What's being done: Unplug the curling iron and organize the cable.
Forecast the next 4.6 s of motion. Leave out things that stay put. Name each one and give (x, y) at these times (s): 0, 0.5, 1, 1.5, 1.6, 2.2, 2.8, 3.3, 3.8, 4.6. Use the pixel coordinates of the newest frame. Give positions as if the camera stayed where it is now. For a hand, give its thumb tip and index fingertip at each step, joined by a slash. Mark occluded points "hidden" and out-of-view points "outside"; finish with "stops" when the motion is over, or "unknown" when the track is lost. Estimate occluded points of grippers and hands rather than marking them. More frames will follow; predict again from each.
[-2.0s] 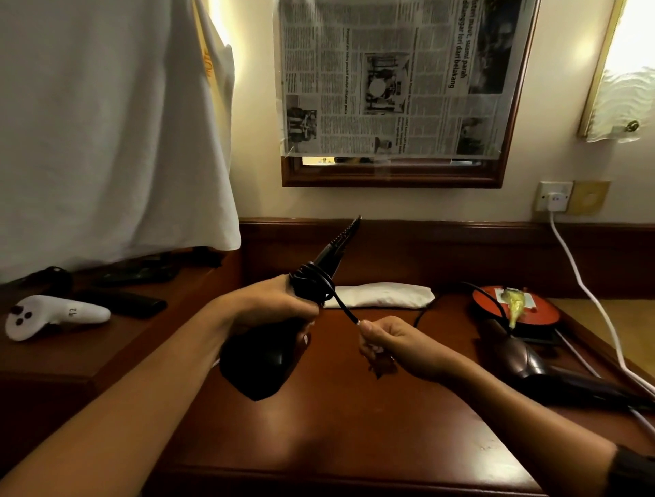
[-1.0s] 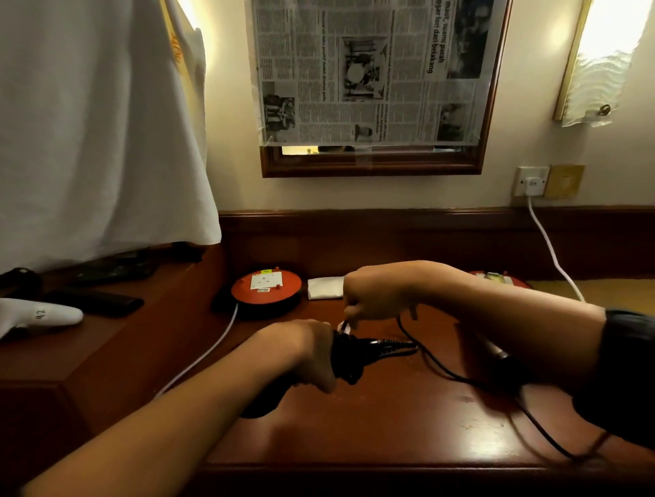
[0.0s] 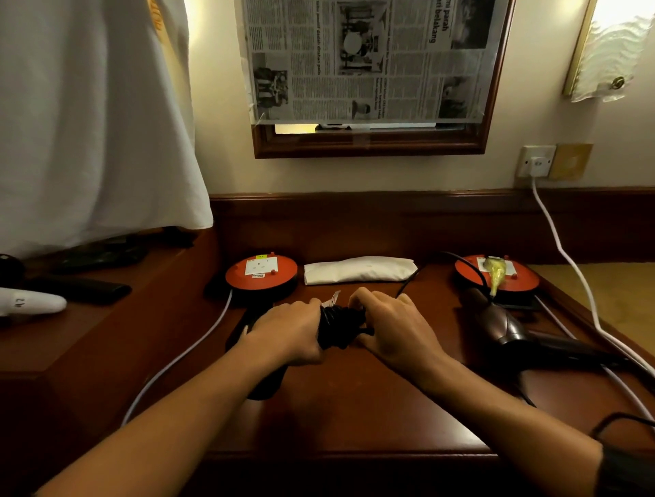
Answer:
black corded hair styler: (295, 338) (300, 355) (308, 360) (300, 360) (300, 360) (301, 357) (312, 358) (312, 358) (308, 355) (303, 359)
left hand: (316, 347)/(318, 318) (328, 359)/(332, 317) (333, 372)/(333, 345) (295, 331)/(298, 327) (293, 330)/(297, 327) (295, 324)/(300, 321) (342, 297)/(346, 294) (342, 312)/(346, 306) (341, 352)/(352, 326) (337, 348)/(337, 320)
right hand: (346, 339)/(350, 307) (354, 366)/(350, 334) (357, 365)/(349, 337) (352, 357)/(342, 321) (352, 356)/(341, 318) (363, 351)/(351, 310) (428, 325)/(418, 288) (424, 332)/(415, 303) (381, 336)/(379, 314) (375, 364)/(366, 343)

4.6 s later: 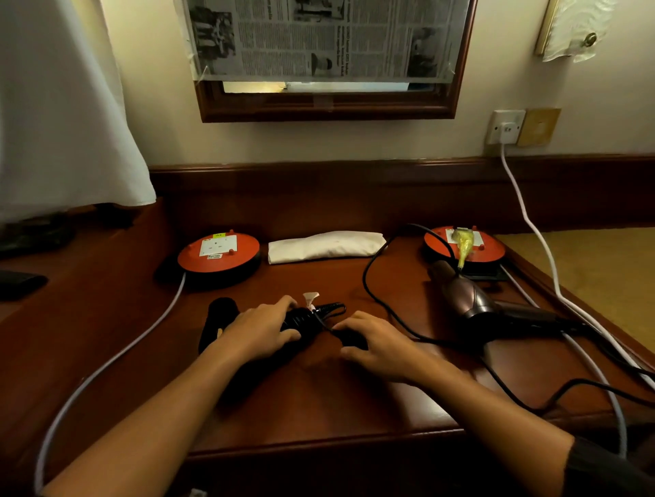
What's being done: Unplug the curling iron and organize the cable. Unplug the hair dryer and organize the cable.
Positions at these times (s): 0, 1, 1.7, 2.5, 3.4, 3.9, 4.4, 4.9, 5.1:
black corded hair styler: (261, 346) (269, 359) (272, 360) (291, 357) stops
left hand: (300, 331)/(299, 301) (297, 361)/(315, 328) (298, 359)/(316, 327) (392, 226)/(393, 225) (475, 226)/(461, 228) (482, 229)/(463, 230) (478, 219)/(457, 218) (432, 237)/(420, 232) (420, 256)/(409, 252)
right hand: (339, 346)/(330, 324) (340, 345)/(312, 318) (357, 318)/(324, 304) (476, 240)/(465, 236) (487, 237)/(477, 229) (485, 237)/(473, 234) (484, 237)/(482, 240) (496, 253)/(487, 243) (503, 276)/(485, 265)

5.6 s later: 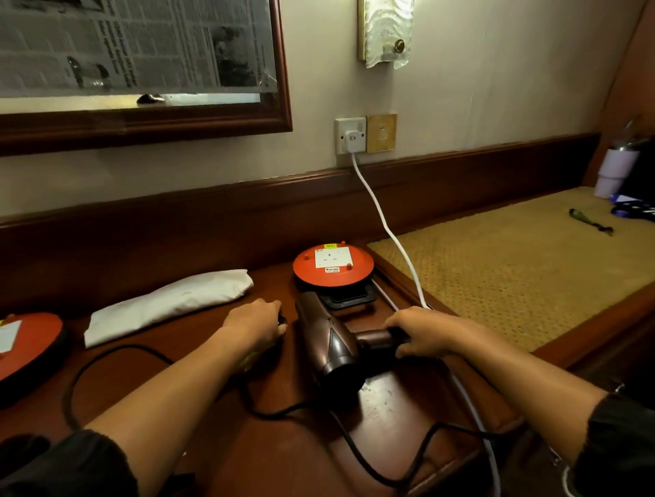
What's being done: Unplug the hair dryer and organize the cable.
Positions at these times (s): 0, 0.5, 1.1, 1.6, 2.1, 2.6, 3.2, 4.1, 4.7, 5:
metallic brown corded hair dryer: (340, 346) (303, 328) (139, 365) (27, 387) (8, 388) (3, 423) (35, 375) (45, 439) outside outside
left hand: (286, 324)/(275, 314) (294, 293)/(288, 272) (178, 308)/(159, 293) (57, 324)/(44, 306) (57, 312)/(42, 300) (83, 352)/(76, 290) (69, 313)/(47, 303) (107, 429)/(127, 369) (77, 341)/(98, 291) (46, 338)/(63, 291)
right hand: (401, 357)/(389, 344) (362, 300)/(343, 286) (174, 254)/(121, 206) (168, 173)/(171, 203) (124, 229)/(86, 208) (53, 277)/(41, 279) (79, 413)/(92, 400) (96, 299)/(173, 316) (70, 294)/(117, 320) (73, 309)/(108, 341)

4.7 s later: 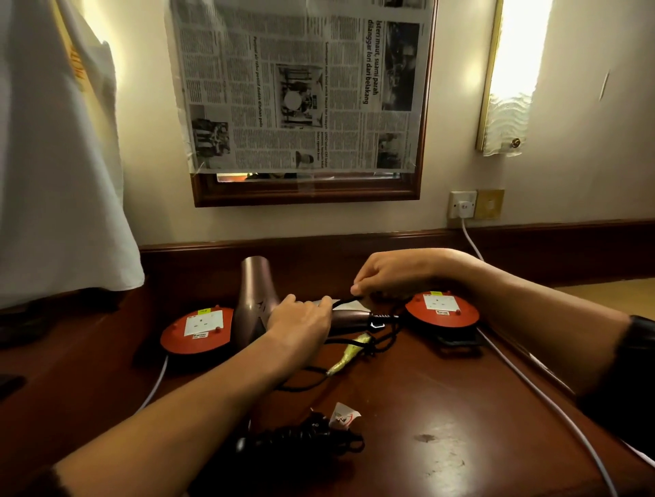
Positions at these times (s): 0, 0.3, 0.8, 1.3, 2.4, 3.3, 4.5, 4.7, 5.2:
metallic brown corded hair dryer: (268, 323) (251, 315) (255, 322) (273, 332) (272, 342) (243, 323) (259, 343) (244, 341) (230, 324)
left hand: (321, 320)/(330, 292) (303, 315)/(312, 290) (299, 310)/(293, 287) (306, 317)/(306, 290) (324, 357)/(331, 325) (292, 315)/(293, 280) (309, 353)/(327, 320) (298, 346)/(315, 312) (282, 309)/(279, 274)
right hand: (349, 289)/(372, 307) (350, 297)/(368, 317) (334, 317)/(326, 336) (325, 336)/(320, 351) (337, 310)/(354, 323) (327, 297)/(315, 316) (336, 297)/(357, 310) (332, 289)/(338, 316) (307, 286)/(307, 308)

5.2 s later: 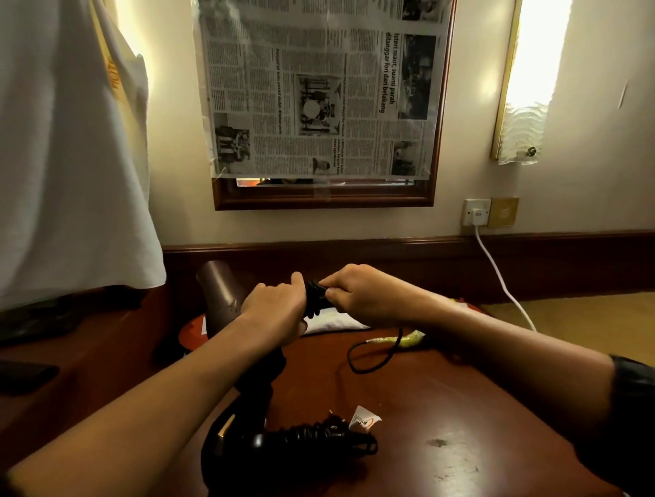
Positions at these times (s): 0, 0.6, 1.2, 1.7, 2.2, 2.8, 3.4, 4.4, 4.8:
metallic brown corded hair dryer: (251, 323) (280, 340) (275, 362) (285, 382) (275, 365) (262, 355) (261, 350) (275, 379) (269, 368)
left hand: (300, 309)/(298, 276) (323, 318)/(329, 296) (327, 354)/(350, 330) (337, 379)/(355, 359) (329, 359)/(323, 337) (309, 348)/(309, 318) (308, 332)/(306, 301) (330, 378)/(347, 348) (324, 368)/(323, 360)
right hand: (326, 287)/(326, 309) (337, 314)/(340, 352) (352, 335)/(355, 334) (350, 322)/(355, 319) (333, 304)/(353, 317) (342, 320)/(346, 331) (353, 332)/(353, 352) (335, 317)/(356, 316) (324, 304)/(347, 320)

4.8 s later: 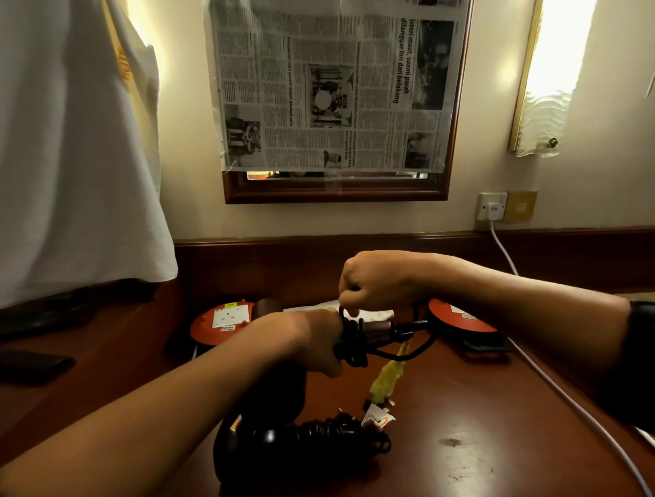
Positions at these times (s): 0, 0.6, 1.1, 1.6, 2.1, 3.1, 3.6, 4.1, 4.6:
metallic brown corded hair dryer: (281, 364) (271, 352) (266, 345) (266, 334) (284, 328) (311, 353) (290, 315) (294, 332) (313, 343)
left hand: (337, 364)/(336, 356) (321, 354)/(318, 344) (311, 335)/(305, 317) (315, 314)/(296, 287) (331, 306)/(344, 277) (371, 369)/(379, 337) (348, 327)/(349, 294) (349, 333)/(332, 312) (364, 336)/(364, 318)
right hand: (338, 300)/(362, 316) (333, 303)/(344, 321) (349, 284)/(336, 293) (335, 294)/(345, 314) (346, 310)/(350, 345) (378, 311)/(385, 317) (362, 285)/(365, 293) (353, 305)/(359, 314) (370, 336)/(381, 340)

